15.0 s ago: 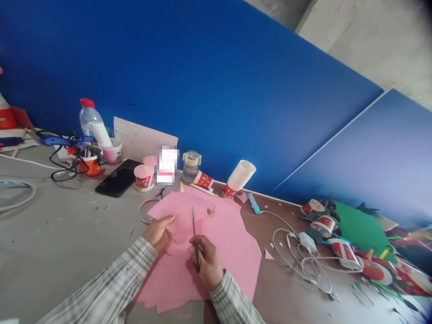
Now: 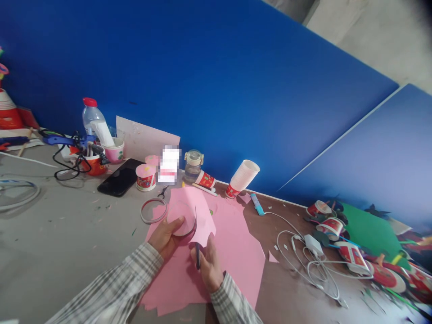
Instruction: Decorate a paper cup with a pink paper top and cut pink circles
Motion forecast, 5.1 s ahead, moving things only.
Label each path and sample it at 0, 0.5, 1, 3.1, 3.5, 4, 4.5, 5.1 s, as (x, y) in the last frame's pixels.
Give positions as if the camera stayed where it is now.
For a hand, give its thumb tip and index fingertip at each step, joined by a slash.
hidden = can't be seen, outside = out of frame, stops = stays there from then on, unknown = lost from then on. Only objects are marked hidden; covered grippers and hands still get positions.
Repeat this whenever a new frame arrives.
black-handled scissors: (197, 246) (199, 248) (199, 236) stops
left hand: (185, 217)/(182, 210) (186, 216)/(183, 212) (187, 217)/(187, 213) (187, 219)/(187, 219) (186, 218)/(187, 218) (187, 218)/(188, 215) (187, 218)/(184, 223) (185, 217)/(183, 223)
right hand: (192, 249)/(193, 235) (197, 245)/(201, 252) (194, 244)/(202, 252) (199, 242)/(193, 242) (196, 241)/(193, 242) (195, 241)/(195, 243) (195, 242)/(202, 247) (192, 243)/(205, 248)

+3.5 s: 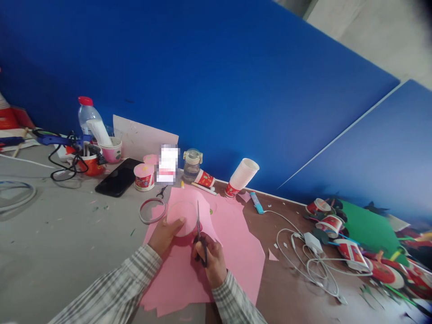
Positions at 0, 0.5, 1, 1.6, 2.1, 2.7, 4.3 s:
left hand: (186, 218)/(187, 217) (186, 218)/(188, 215) (186, 217)/(183, 223) (185, 217)/(182, 223) (184, 217)/(184, 218) (182, 216)/(184, 214) (177, 212)/(180, 215)
right hand: (195, 241)/(193, 242) (195, 241)/(194, 243) (194, 242)/(202, 246) (192, 243)/(205, 247) (192, 243)/(205, 247) (191, 243)/(198, 251) (187, 245)/(193, 255)

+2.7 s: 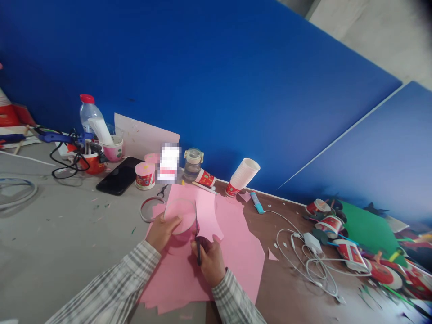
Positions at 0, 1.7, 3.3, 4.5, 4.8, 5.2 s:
right hand: (191, 242)/(198, 250) (188, 244)/(194, 254) (185, 247)/(193, 254) (185, 244)/(187, 252) (184, 246)/(187, 252) (187, 242)/(188, 246)

